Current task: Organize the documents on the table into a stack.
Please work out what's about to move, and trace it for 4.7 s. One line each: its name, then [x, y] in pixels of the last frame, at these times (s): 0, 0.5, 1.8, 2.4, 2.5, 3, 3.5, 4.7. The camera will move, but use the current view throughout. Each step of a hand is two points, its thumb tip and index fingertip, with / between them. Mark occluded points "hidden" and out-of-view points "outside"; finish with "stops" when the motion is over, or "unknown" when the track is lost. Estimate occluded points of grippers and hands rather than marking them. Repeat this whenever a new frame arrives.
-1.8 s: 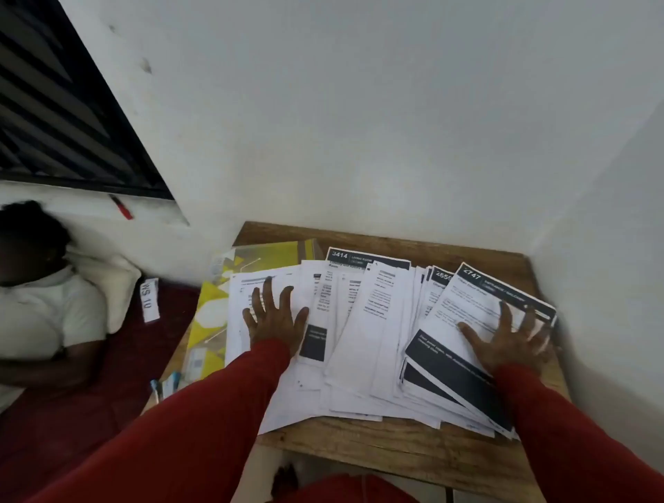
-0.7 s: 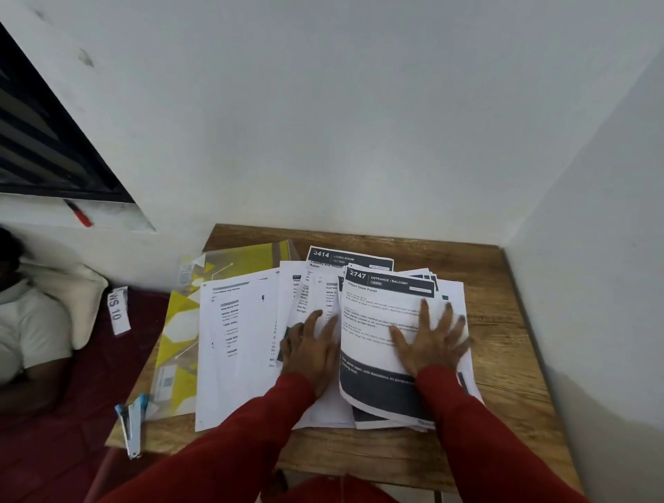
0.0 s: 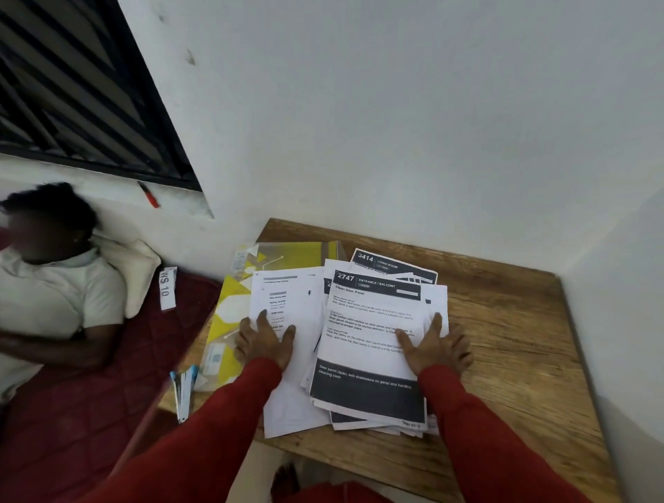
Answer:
stack of printed papers: [356, 347] [361, 346] [443, 329] [451, 325] [452, 319] [524, 257] [508, 287] [512, 300]
sheet 2747, Clean Door Panel: [373, 345] [374, 349] [445, 341] [454, 335] [454, 331] [521, 272] [503, 297] [516, 308]
yellow patterned plastic folder: [247, 306] [247, 306] [247, 306] [310, 315] [317, 309] stops
left hand: [292, 328]/[263, 313] [301, 313]/[286, 311] [409, 271]/[412, 274] [357, 312]/[350, 306] [393, 298]/[381, 295] [467, 258]/[461, 236] [470, 280]/[463, 259] [482, 276]/[479, 250]
right hand: [399, 330]/[439, 315] [404, 333]/[429, 322] [483, 334]/[497, 321] [492, 329]/[508, 316] [493, 322]/[510, 310] [555, 286]/[590, 261] [548, 301]/[579, 280] [473, 278]/[492, 226]

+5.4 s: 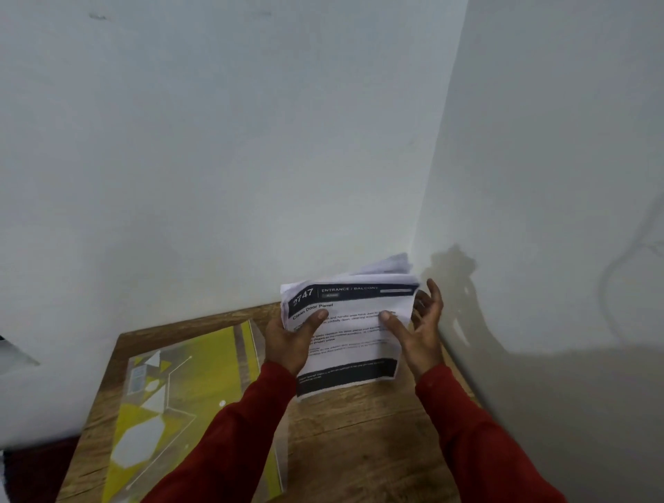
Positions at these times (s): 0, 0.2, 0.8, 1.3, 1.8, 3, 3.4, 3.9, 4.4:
stack of printed papers: [351, 330] [348, 338] [352, 331] [308, 341] [315, 346] [297, 321] [314, 337] [324, 358] [327, 359]
sheet 2747, Clean Door Panel: [351, 336] [348, 344] [352, 334] [309, 345] [315, 351] [297, 321] [314, 337] [324, 358] [327, 359]
yellow patterned plastic folder: [195, 417] [195, 417] [167, 439] [126, 455] stops
left hand: [324, 314]/[315, 302] [322, 323]/[313, 306] [254, 423]/[240, 394] [244, 372]/[227, 345] [276, 358]/[258, 335] [233, 328]/[237, 321] [266, 335]/[262, 327] [282, 390]/[270, 377] [280, 396]/[272, 384]
right hand: [380, 318]/[422, 279] [376, 330]/[387, 302] [380, 319]/[389, 302] [336, 323]/[339, 319] [342, 339]/[358, 314] [343, 338]/[351, 322] [363, 331]/[374, 308] [365, 366]/[377, 345] [368, 374]/[383, 352]

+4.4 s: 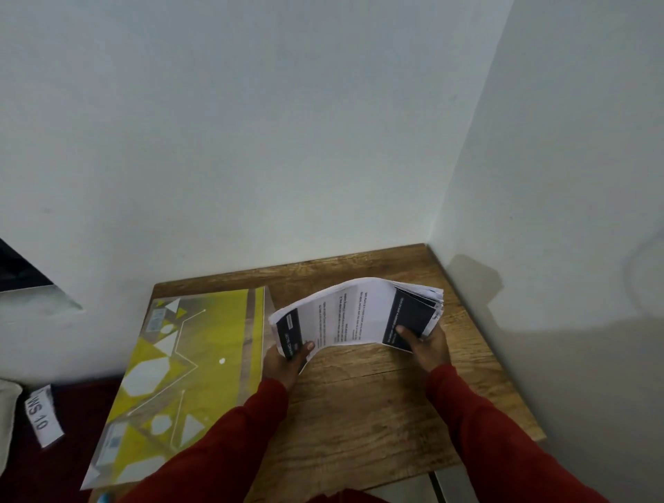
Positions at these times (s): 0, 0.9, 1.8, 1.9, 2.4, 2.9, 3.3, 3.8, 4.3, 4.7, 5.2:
stack of printed papers: [357, 313] [361, 360] [354, 295] [352, 302] [343, 306] [317, 270] [309, 265] [306, 259] [301, 250] [296, 250] [289, 260]
sheet 2747, Clean Door Panel: [357, 313] [360, 361] [354, 295] [352, 302] [343, 306] [316, 271] [308, 266] [305, 261] [300, 253] [295, 254] [289, 264]
left hand: [312, 344]/[304, 333] [307, 305]/[305, 301] [317, 308]/[316, 297] [319, 311]/[319, 303] [311, 307]/[304, 292] [285, 278]/[281, 268] [278, 277]/[273, 264] [277, 273]/[275, 258] [267, 264]/[270, 250] [250, 251]/[260, 243] [252, 261]/[255, 252]
right hand: [396, 328]/[410, 309] [371, 323]/[365, 311] [380, 306]/[380, 294] [378, 310]/[377, 301] [366, 300]/[364, 285] [354, 278]/[349, 261] [353, 266]/[345, 253] [365, 243]/[348, 246] [369, 240]/[339, 243] [379, 236]/[341, 237] [373, 245]/[332, 247]

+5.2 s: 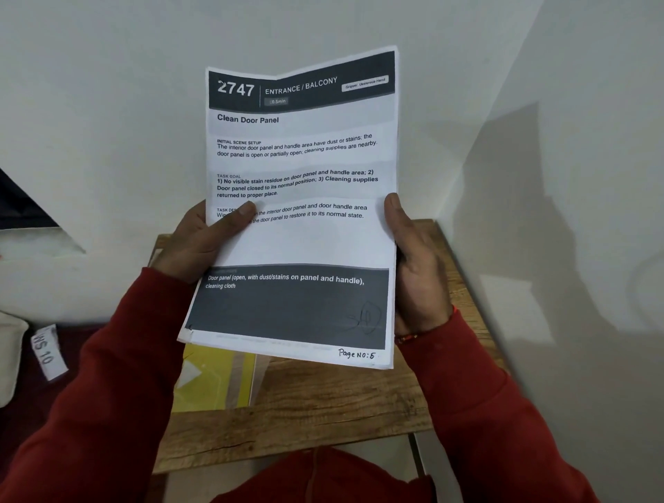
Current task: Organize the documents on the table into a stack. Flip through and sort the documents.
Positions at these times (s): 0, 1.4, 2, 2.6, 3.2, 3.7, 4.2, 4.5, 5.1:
stack of printed papers: [298, 211] [281, 208] [299, 258] [261, 249] [297, 199] [301, 179] [257, 245] [258, 254] [251, 243]
sheet 2747, Clean Door Panel: [298, 211] [281, 207] [324, 235] [413, 303] [414, 334] stops
sheet 2659, Change Pillow Covers: hidden hidden [248, 246] [267, 246] [333, 190] [346, 182] [339, 236] [396, 235] [377, 254]
sheet 3791, Refill dish soap: hidden hidden hidden hidden hidden hidden [241, 243] [261, 254] [254, 243]
left hand: [259, 208]/[262, 201] [240, 217]/[240, 202] [253, 246]/[263, 240] [215, 243]/[223, 236] [233, 188]/[246, 181] [223, 174]/[245, 166] [223, 227]/[238, 221] [206, 242]/[216, 238] [189, 231]/[207, 228]
right hand: [386, 200]/[343, 202] [363, 236]/[373, 225] [384, 255]/[381, 257] [452, 317]/[456, 315] [383, 199]/[392, 192] [403, 193]/[407, 185] [390, 250]/[393, 251] [439, 259]/[444, 259] [413, 273]/[416, 272]

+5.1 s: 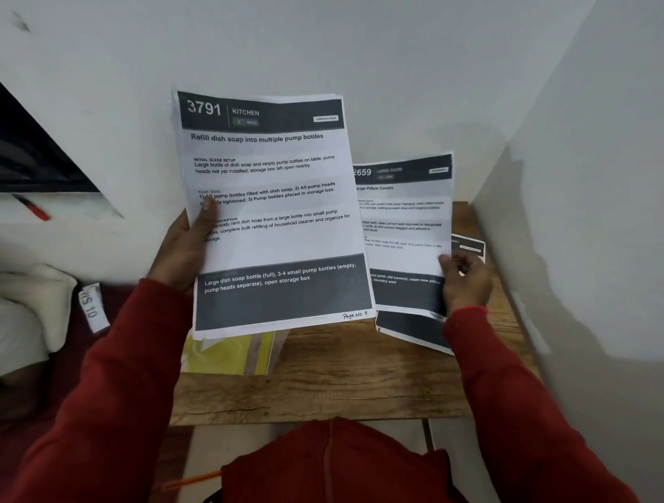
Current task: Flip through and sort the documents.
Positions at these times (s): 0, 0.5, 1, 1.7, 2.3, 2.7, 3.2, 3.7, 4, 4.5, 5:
stack of printed papers: [273, 216] [270, 227] [301, 231] [290, 221] [275, 219] [293, 233] [288, 241] [286, 229] [283, 231] [264, 234] [312, 250]
sheet 2659, Change Pillow Covers: [403, 234] [372, 286] [375, 330] stops
sheet 3791, Refill dish soap: [275, 216] [272, 227] [307, 231] [437, 183] [405, 255] [357, 350] stops
sheet 1426, Wash the vegetable colander: hidden hidden hidden [299, 222] [281, 220] [301, 233] [343, 224] [441, 227] [403, 252] [384, 289] [385, 276]
sheet 2946 with wide dark bands: hidden hidden hidden hidden hidden hidden [257, 230] [298, 232] [296, 231] [274, 234] [322, 250]
left hand: [212, 200]/[230, 197] [213, 211]/[228, 203] [251, 212]/[267, 207] [249, 213]/[262, 205] [226, 212]/[228, 202] [247, 224]/[260, 210] [265, 223]/[270, 218] [238, 222]/[244, 217] [236, 222]/[241, 215] [217, 225]/[223, 218] [267, 238]/[269, 232]
right hand: [441, 258]/[444, 257] [405, 285]/[407, 287] [367, 229]/[375, 233] [485, 197]/[485, 222] [454, 251]/[452, 248] [410, 256]/[420, 254] [398, 232]/[395, 238] [486, 245]/[480, 258] [444, 265]/[443, 265] [414, 281]/[432, 272] [374, 250]/[378, 254]

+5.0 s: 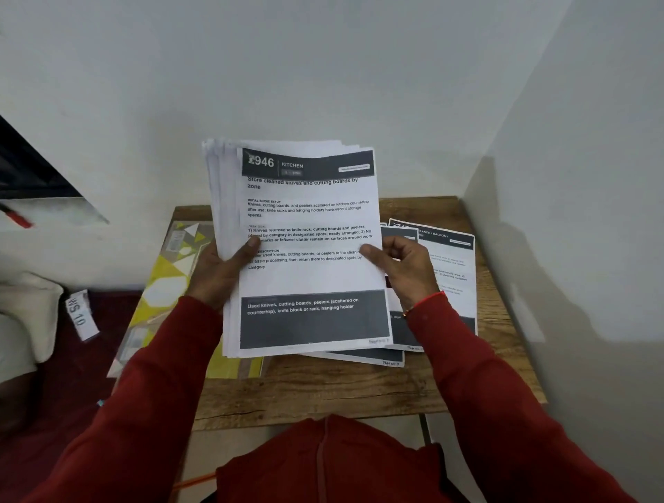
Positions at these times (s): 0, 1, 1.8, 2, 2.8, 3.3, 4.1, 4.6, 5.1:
stack of printed papers: [301, 249] [234, 241] [218, 255] [231, 253] [228, 255] [226, 259] [227, 247] [217, 256] [200, 247]
sheet 2946 with wide dark bands: [311, 249] [383, 209] [261, 244] [322, 256] [294, 341] [294, 341] [294, 341] [306, 316] [301, 305]
sheet 2946 with white margins: hidden [243, 244] [219, 258] [241, 255] [239, 257] [298, 257] [389, 274] stops
left hand: [255, 238]/[257, 232] [191, 239]/[193, 230] [208, 250]/[204, 241] [206, 251]/[200, 242] [188, 256]/[184, 247] [212, 253]/[210, 246] [188, 250]/[186, 241] [182, 256]/[180, 251] [161, 249]/[158, 244]
right hand: [363, 247]/[368, 251] [436, 230]/[432, 227] [355, 250]/[351, 243] [392, 258]/[389, 254] [355, 267]/[361, 264] [351, 254]/[355, 240] [393, 261]/[397, 253] [306, 367]/[314, 333] [305, 347]/[306, 331]

